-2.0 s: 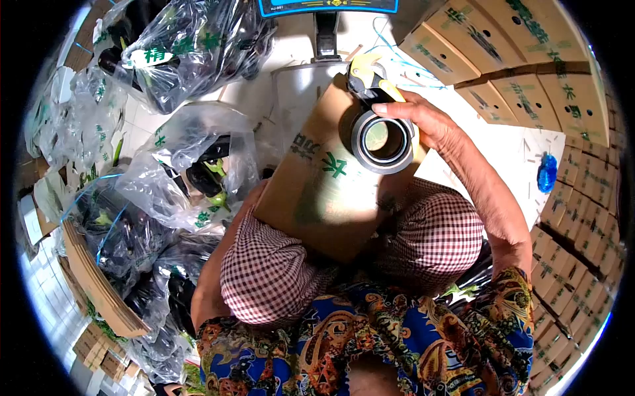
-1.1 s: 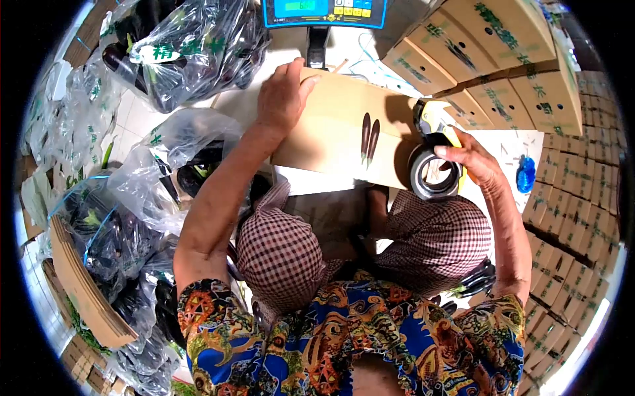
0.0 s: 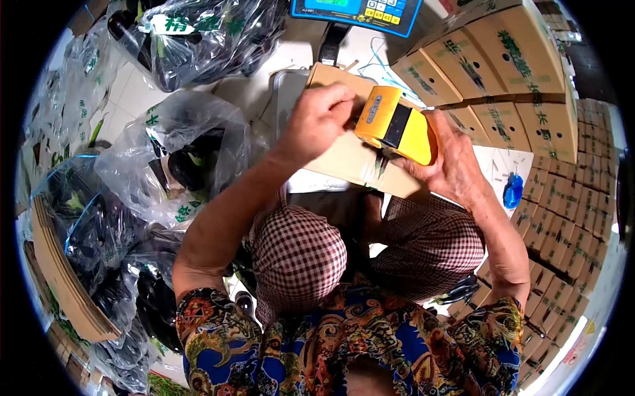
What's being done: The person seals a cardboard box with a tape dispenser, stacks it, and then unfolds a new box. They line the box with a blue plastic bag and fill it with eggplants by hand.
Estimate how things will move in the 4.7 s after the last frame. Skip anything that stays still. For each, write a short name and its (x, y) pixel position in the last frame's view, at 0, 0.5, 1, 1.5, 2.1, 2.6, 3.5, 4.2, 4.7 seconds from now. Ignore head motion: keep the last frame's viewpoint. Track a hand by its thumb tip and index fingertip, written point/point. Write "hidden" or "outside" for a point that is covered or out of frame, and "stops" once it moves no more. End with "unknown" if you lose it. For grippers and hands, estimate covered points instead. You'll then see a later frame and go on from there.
filled cardboard box with green print: (349, 144) (349, 144) (349, 144) (347, 143) (350, 138) (347, 141) (370, 138) stops
yellow tape dispenser: (395, 129) (390, 124) (370, 122) (374, 125) (380, 126) (382, 125) (460, 163) (459, 173) (437, 172)
left hand: (349, 104)/(358, 105) (224, 85)/(230, 87) (263, 107)/(263, 115) (289, 115)/(290, 113) (307, 91)/(309, 70) (317, 61)/(328, 59) (332, 78)/(323, 52) (332, 77)/(324, 55) (323, 72)/(311, 47)
right hand: (399, 164)/(422, 120) (397, 160)/(416, 117) (389, 146)/(395, 114) (386, 143)/(390, 109) (384, 145)/(393, 110) (392, 151)/(401, 111) (464, 178)/(474, 161) (458, 186)/(467, 169) (428, 183)/(439, 169)

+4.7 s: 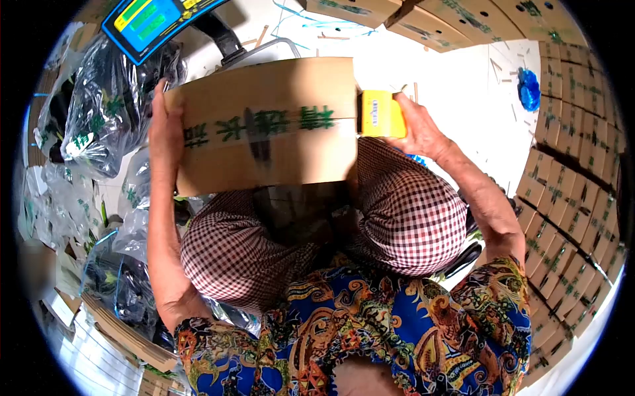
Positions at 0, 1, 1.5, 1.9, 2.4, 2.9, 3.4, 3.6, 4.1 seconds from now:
filled cardboard box with green print: (266, 125) (270, 122) (269, 127) (271, 132) (308, 110) (270, 148) (264, 125) (274, 126) (284, 126)
yellow tape dispenser: (382, 115) (367, 112) (365, 110) (360, 107) (405, 94) stops
left hand: (179, 97)/(162, 80) (170, 96)/(159, 85) (172, 99)/(164, 86) (167, 103)/(159, 90) (193, 104)/(187, 88) (293, 97)/(282, 58) (259, 112)/(252, 68) (211, 113)/(191, 80) (187, 111)/(200, 93)
right hand: (379, 131)/(391, 105) (366, 112)/(363, 101) (362, 114)/(356, 97) (355, 114)/(353, 106) (367, 71)/(378, 54) (295, 89)/(301, 50) (338, 78)/(356, 39) (365, 60)/(366, 44) (343, 102)/(320, 108)

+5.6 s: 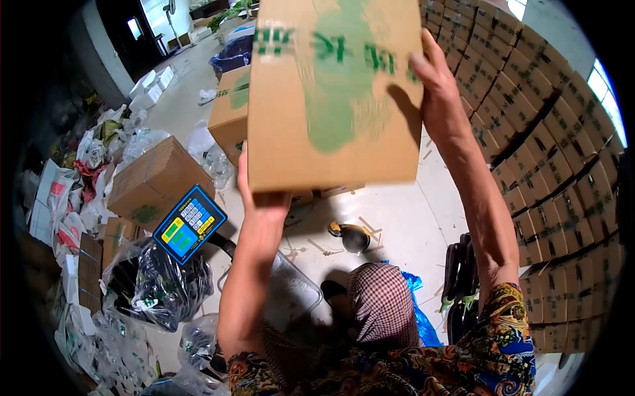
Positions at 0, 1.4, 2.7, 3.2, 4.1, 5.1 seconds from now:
filled cardboard box with green print: (335, 89) (341, 50) hidden hidden hidden (333, 64)
left hand: (249, 143)/(270, 125) (328, 93)/(315, 101) outside outside outside unknown
right hand: (417, 52)/(415, 33) (377, 69)/(381, 66) (280, 262)/(279, 255) (245, 315)/(244, 303) (270, 297)/(262, 291) (209, 338)/(164, 338)

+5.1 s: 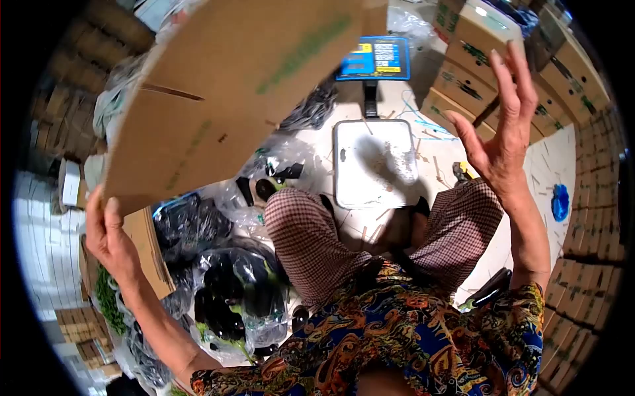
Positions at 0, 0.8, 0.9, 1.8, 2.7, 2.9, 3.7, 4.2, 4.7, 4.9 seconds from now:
yellow tape dispenser: (462, 172) (462, 172) (462, 172) (462, 172) (462, 172) (462, 172) (462, 172) (463, 180) (464, 187) (461, 190)
foldable empty cardboard box: (228, 94) (382, 154) (380, 155) (390, 144) (394, 144) (391, 139) (387, 149) (388, 151) (383, 157) (381, 159)
left hand: (110, 202)/(106, 185) (361, 63)/(336, 59) (361, 68)/(338, 66) (360, 127)/(352, 96) (335, 101)/(326, 88) (346, 109)/(342, 102) (349, 91)/(357, 91) (349, 96)/(349, 96) stops
right hand: (453, 108)/(493, 57) (413, 166)/(423, 161) (406, 158)/(407, 148) (400, 120)/(400, 96) (383, 137)/(370, 125) (426, 92)/(420, 79) (393, 167)/(401, 125) (423, 135)/(431, 115) (471, 193)/(481, 187) (466, 198)/(474, 190)

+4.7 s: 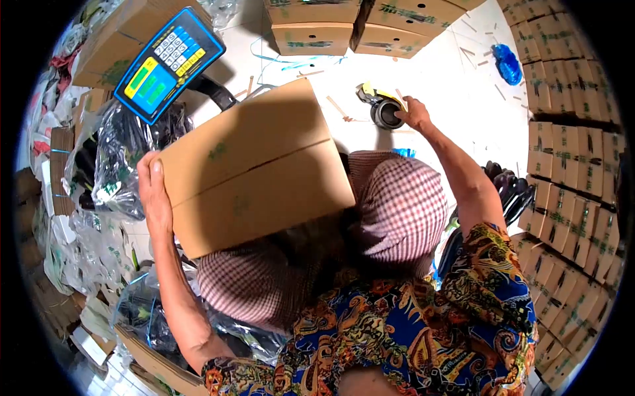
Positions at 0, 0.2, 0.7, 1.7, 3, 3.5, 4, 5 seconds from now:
yellow tape dispenser: (383, 107) (382, 107) (383, 72) (186, 186) (188, 192) stops
foldable empty cardboard box: (256, 168) (254, 176) (255, 178) (243, 170) (223, 194) (223, 194) (225, 199) (209, 216)
left hand: (156, 162)/(158, 154) (155, 160)/(158, 154) (155, 164)/(156, 156) (153, 170)/(149, 161) (132, 223)/(142, 223) (171, 196)/(180, 198) (201, 204)/(197, 193) (158, 165)/(152, 152)
right hand: (396, 114)/(404, 98) (393, 117)/(398, 102) (385, 83)/(391, 69) (218, 218)/(207, 159) (217, 233)/(200, 172) (208, 213)/(183, 178) (199, 219)/(178, 183) (204, 210)/(188, 175)

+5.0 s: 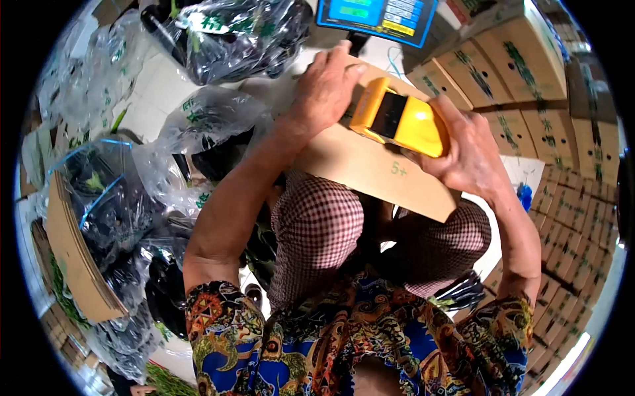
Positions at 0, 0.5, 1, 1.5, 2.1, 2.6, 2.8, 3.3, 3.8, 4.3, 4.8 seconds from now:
yellow tape dispenser: (399, 119) (481, 173) (474, 179) (446, 184) (423, 169) (451, 164) stops
foldable empty cardboard box: (372, 148) (413, 150) (420, 152) (429, 154) (437, 152) (471, 155) (444, 149) (398, 136) (449, 175) (386, 165) (370, 159)
left hand: (359, 65)/(345, 47) (354, 68)/(339, 44) (353, 64)/(339, 42) (362, 63)/(343, 46) (363, 64)/(345, 45) (373, 64)/(349, 45) (369, 61)/(344, 40) (264, 57)/(272, 67) (369, 87)/(336, 60) (349, 122)/(344, 113) (316, 117)/(317, 125)
right hand: (420, 147)/(430, 115) (487, 198)/(497, 178) (471, 199)/(481, 180) (447, 196)/(454, 187) (423, 182)/(431, 169) (488, 138)/(469, 118) (463, 131)/(439, 118) (437, 135)/(427, 131) (407, 213)/(411, 207) (425, 132)/(424, 135) (425, 134)/(412, 125)

